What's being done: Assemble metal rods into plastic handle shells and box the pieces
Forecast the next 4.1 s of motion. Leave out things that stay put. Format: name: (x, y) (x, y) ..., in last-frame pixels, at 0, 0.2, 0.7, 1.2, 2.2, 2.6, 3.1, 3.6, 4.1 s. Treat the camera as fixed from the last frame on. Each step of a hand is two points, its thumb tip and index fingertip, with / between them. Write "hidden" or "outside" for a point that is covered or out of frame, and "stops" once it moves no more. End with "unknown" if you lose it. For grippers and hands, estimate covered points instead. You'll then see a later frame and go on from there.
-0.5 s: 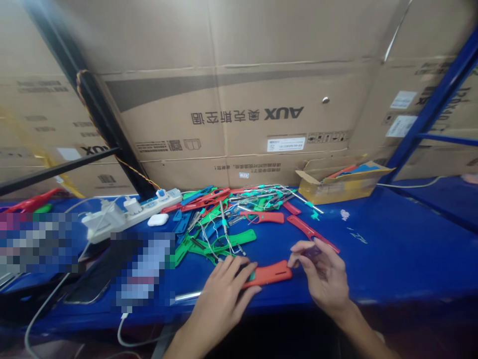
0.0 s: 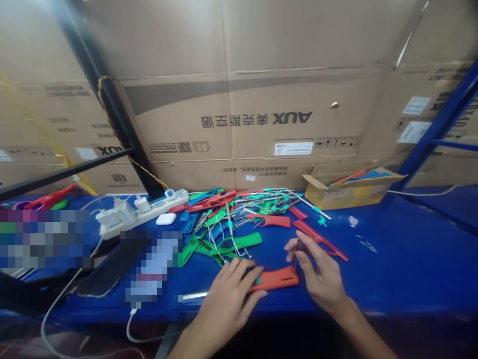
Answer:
small red screwdriver: (299, 253) (301, 256) (304, 256) stops
right hand: (298, 254)/(294, 234) (301, 256)/(303, 236) (304, 257)/(305, 240) (306, 260)/(302, 243) (310, 255)/(310, 239) (316, 256)/(310, 238) (307, 256)/(306, 239) (309, 257)/(305, 241) (313, 256)/(302, 239)

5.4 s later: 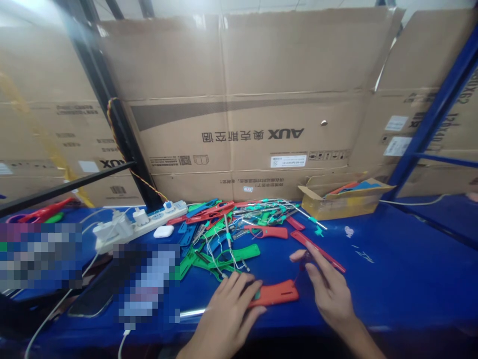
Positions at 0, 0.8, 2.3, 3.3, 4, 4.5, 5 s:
right hand: (309, 265)/(301, 244) (311, 266)/(300, 247) (308, 268)/(305, 250) (304, 270)/(304, 257) (306, 268)/(302, 255) (311, 268)/(312, 260) (301, 261)/(301, 249)

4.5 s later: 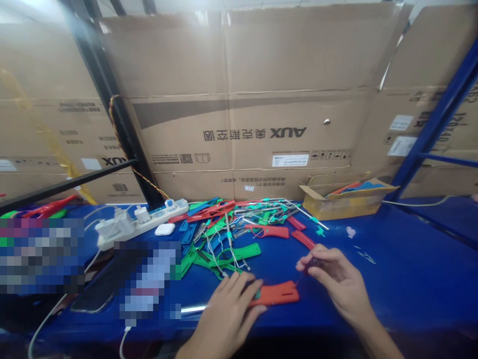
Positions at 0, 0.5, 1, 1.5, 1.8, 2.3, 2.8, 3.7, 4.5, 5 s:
orange lighter with metal rod: (264, 295) (266, 295) (265, 296) (265, 295) (266, 296) (266, 296) (256, 295) (276, 256) (280, 255) (359, 201)
small red screwdriver: (305, 268) (306, 269) (306, 268) (312, 274) (322, 261) (296, 261) stops
left hand: (264, 305)/(266, 283) (263, 306)/(266, 283) (264, 306)/(266, 282) (262, 305)/(264, 282) (264, 306)/(265, 282) (263, 305)/(262, 277) (257, 305)/(260, 284) (261, 302)/(263, 294) (260, 303)/(264, 295) (263, 307)/(265, 298)
right hand: (312, 268)/(313, 260) (302, 260)/(302, 248) (311, 262)/(305, 257) (314, 268)/(318, 263) (324, 263)/(326, 258) (302, 279)/(290, 281) (260, 315)/(253, 298) (281, 266)/(274, 263) (284, 269)/(280, 266) (369, 207)/(366, 196)

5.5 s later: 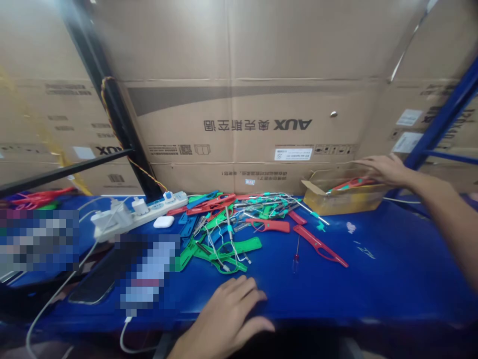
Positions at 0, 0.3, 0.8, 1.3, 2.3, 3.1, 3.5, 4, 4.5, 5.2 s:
red plastic handle shell: hidden hidden hidden hidden hidden (220, 190) (252, 197) (271, 209) (267, 280) (266, 300)
red plastic handle shell: hidden hidden hidden hidden hidden (224, 187) (258, 194) (282, 205) (311, 241) (305, 289)
left hand: (273, 328)/(266, 301) (271, 313)/(267, 304) (229, 181)/(230, 182) (227, 203)/(223, 197) (227, 205)/(224, 200) (227, 192)/(222, 190) (266, 206)/(261, 196) (276, 210)/(279, 203) (263, 268)/(247, 232) (251, 308)/(237, 278)
right hand: (362, 157)/(358, 162) (329, 169)/(324, 161) (266, 227)/(262, 219) (271, 233)/(263, 219) (287, 227)/(272, 223) (279, 233)/(272, 224) (269, 221)/(263, 212) (276, 228)/(265, 217) (316, 252)/(324, 252) (318, 300)/(310, 286)

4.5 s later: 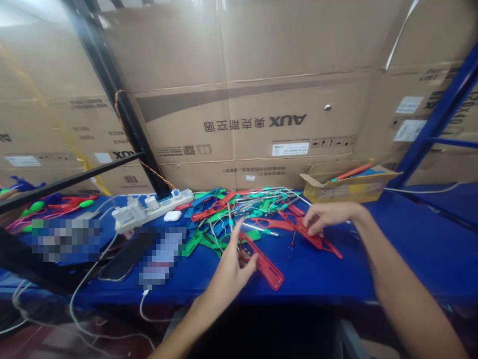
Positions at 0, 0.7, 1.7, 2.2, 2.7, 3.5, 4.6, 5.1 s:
red plastic handle shell: (261, 263) (262, 282) (260, 262) hidden hidden (253, 260) stops
red plastic handle shell: (302, 228) (294, 270) (303, 249) stops
metal rod with green collar and wires: (230, 218) (230, 218) (230, 218) (228, 218) (233, 219) (235, 256) (227, 259) (227, 260)
left hand: (258, 253)/(244, 223) (249, 288)/(237, 263) (237, 266)/(240, 255) unknown
right hand: (308, 238)/(317, 239) (306, 279)/(302, 269) (265, 223)/(267, 229) (227, 237)/(236, 239) (251, 222)/(258, 237) (248, 254)/(248, 266) (262, 267)/(259, 268) (267, 265)/(258, 265)

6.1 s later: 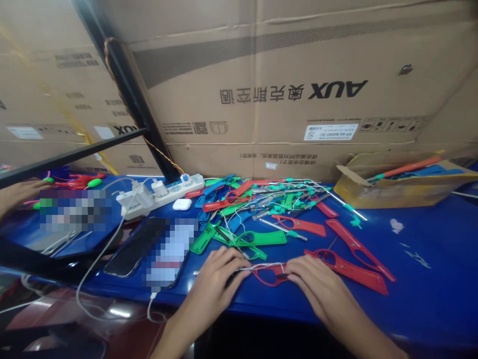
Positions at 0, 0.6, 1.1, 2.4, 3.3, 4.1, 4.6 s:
metal rod with green collar and wires: (245, 269) (241, 270) (206, 282) (209, 271) (207, 273) (247, 270) (247, 268)
left hand: (248, 270)/(254, 270) (247, 272)/(255, 273) (260, 269)/(261, 271) (262, 264)/(266, 261) (258, 265)/(264, 260) (246, 269)/(252, 271) (248, 269)/(253, 270)
right hand: (294, 274)/(285, 275) (292, 273)/(285, 276) (291, 274)/(282, 275) (292, 274)/(284, 278) (293, 276)/(281, 278) (296, 278)/(277, 273) (292, 283)/(265, 273)

